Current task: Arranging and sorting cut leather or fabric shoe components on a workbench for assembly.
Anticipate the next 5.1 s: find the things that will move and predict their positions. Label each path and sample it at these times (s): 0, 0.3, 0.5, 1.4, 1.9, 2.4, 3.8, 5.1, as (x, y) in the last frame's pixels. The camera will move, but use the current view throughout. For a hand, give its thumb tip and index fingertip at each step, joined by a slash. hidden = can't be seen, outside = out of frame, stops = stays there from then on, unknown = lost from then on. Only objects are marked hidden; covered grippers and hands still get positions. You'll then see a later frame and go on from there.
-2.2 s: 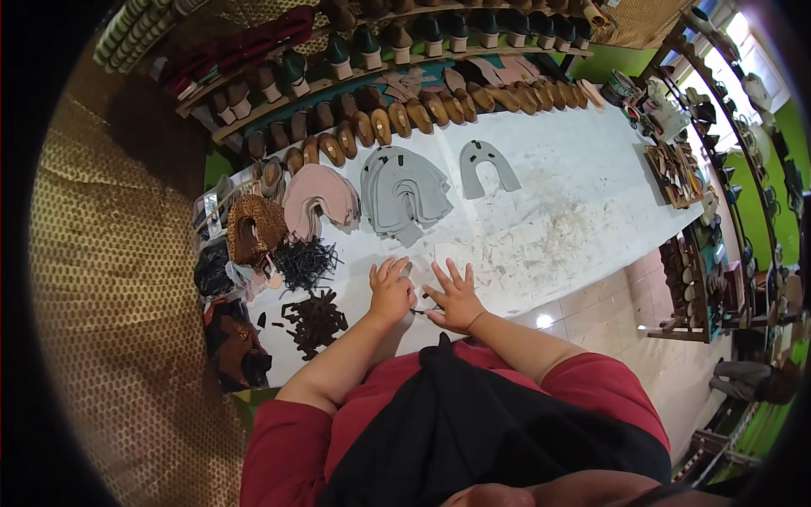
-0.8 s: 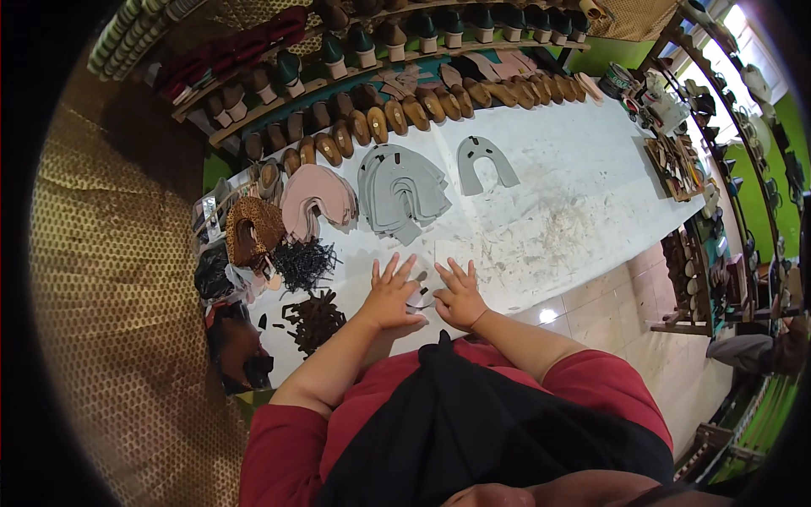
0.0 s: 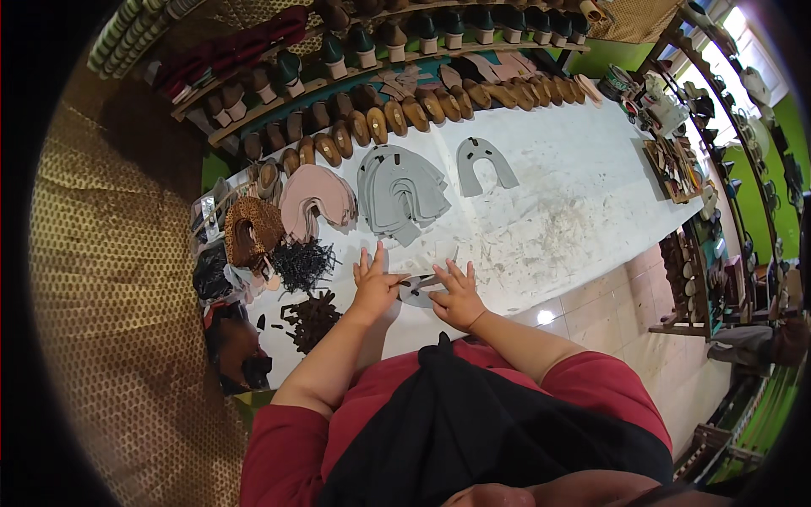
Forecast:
grey U-shaped shoe upper: (417, 290) (418, 287) (418, 287) (409, 282) (426, 280) (423, 280) (410, 270) (421, 262)
left hand: (394, 287)/(406, 278) (402, 290)/(406, 283) (402, 288)/(404, 283) (396, 272)/(390, 251) (418, 301)/(418, 268) (423, 304)/(419, 267) (319, 351)/(294, 326) (316, 351)/(293, 326)
right hand: (437, 304)/(433, 299) (437, 305)/(438, 302) (436, 304)/(438, 302) (437, 300)/(435, 269) (447, 262)/(455, 233) (431, 278)/(430, 245) (341, 305)/(329, 298) (385, 268)/(382, 263)

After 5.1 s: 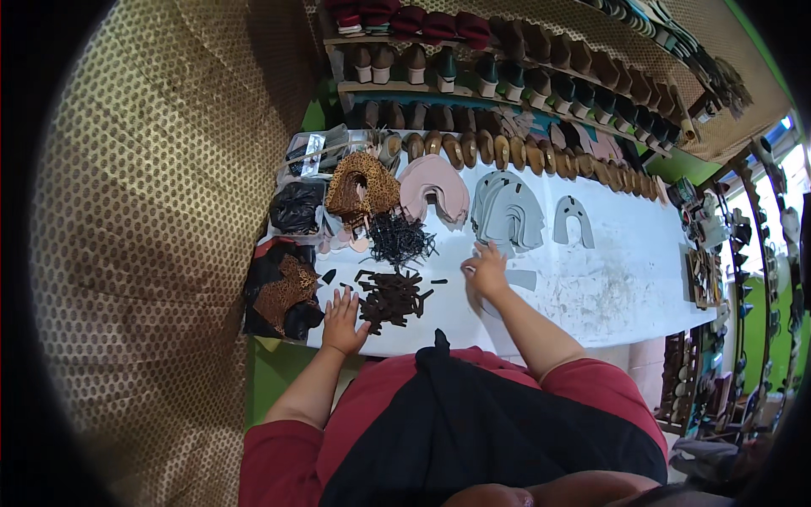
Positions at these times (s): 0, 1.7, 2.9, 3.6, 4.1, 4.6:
grey U-shaped shoe upper: (504, 280) (573, 213) (563, 206) (571, 207) stops
left hand: (366, 326)/(355, 294) (482, 305)/(455, 266) (476, 312)/(454, 271) stops
right hand: (464, 275)/(463, 269) (571, 217)/(569, 215) (562, 214)/(566, 204) (559, 205)/(568, 188) (533, 206)/(539, 186) (515, 203)/(514, 198)

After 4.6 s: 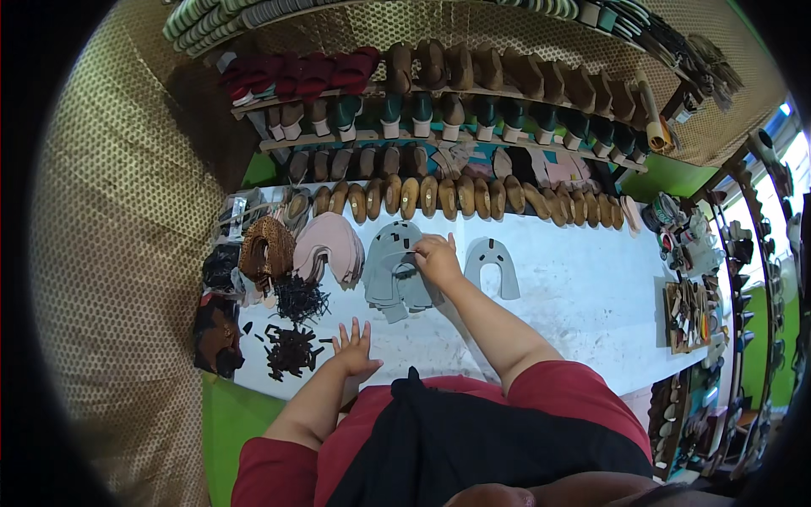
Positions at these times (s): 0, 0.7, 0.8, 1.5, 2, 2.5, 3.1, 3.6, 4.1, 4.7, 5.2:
grey U-shaped shoe upper: (403, 251) (450, 357) (413, 363) (412, 353) (411, 347) (411, 347) (401, 357) (400, 358) (403, 363) (403, 363) (414, 363)
small dark brown strip: (326, 340) (326, 340) (326, 340) (326, 340) (328, 340) (351, 339) hidden hidden (405, 352) hidden hidden
right hand: (415, 257)/(415, 252) (433, 344)/(425, 337) (406, 343)/(396, 333) unknown

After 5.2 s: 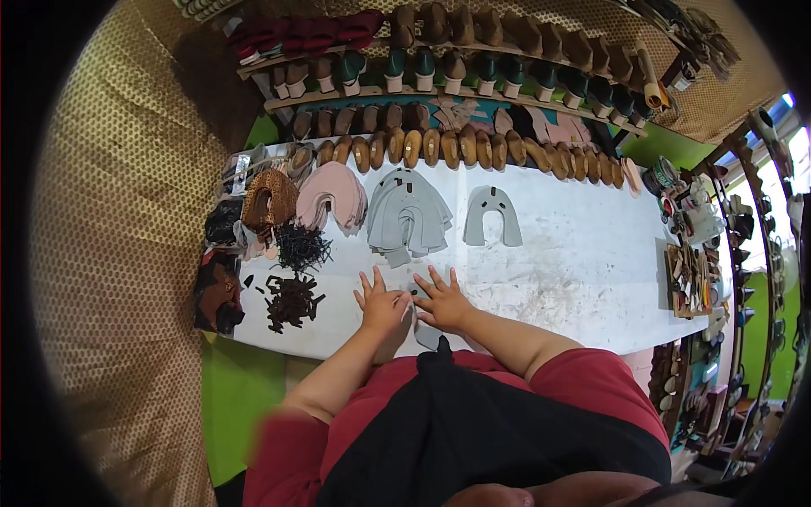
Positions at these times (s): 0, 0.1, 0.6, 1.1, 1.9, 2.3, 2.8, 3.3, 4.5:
grey U-shaped shoe upper: (416, 311) (417, 307) (414, 309) (414, 304) (402, 307) (409, 304) (413, 301) (397, 304) (397, 304)
small dark brown strip: hidden hidden hidden hidden hidden hidden hidden (323, 282) (406, 313)
left hand: (407, 300)/(404, 297) (408, 303)/(405, 297) (399, 301)/(399, 296) (400, 301)/(398, 302) (385, 303)/(384, 282) (409, 322)/(407, 291) (331, 333)/(319, 300) (301, 342)/(293, 313) (376, 337)/(386, 310)
right hand: (423, 317)/(413, 298) (427, 316)/(416, 298) (424, 317)/(417, 296) (429, 308)/(425, 288) (427, 307)/(427, 285) (428, 306)/(432, 279) (395, 300)/(396, 281) (333, 297)/(331, 292) (411, 326)/(410, 322)

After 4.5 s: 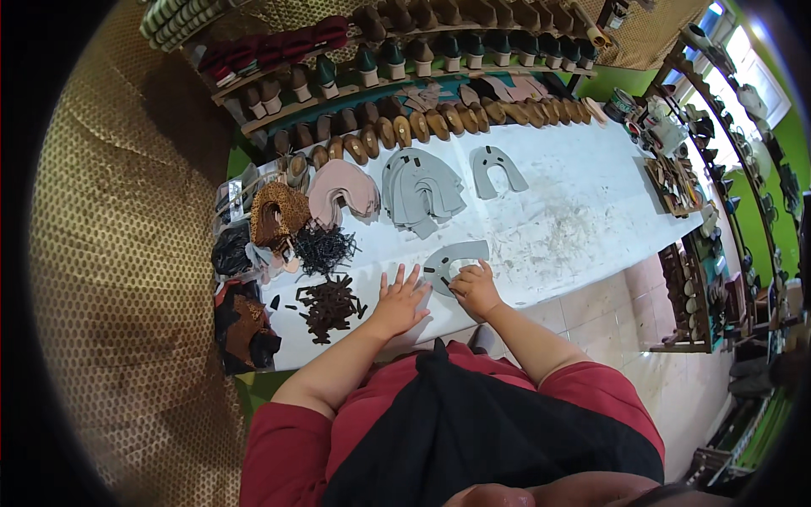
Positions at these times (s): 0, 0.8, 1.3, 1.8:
left hand: (426, 313)/(427, 284) (431, 286)/(421, 269) (437, 281)/(431, 281) (437, 294)/(438, 289)

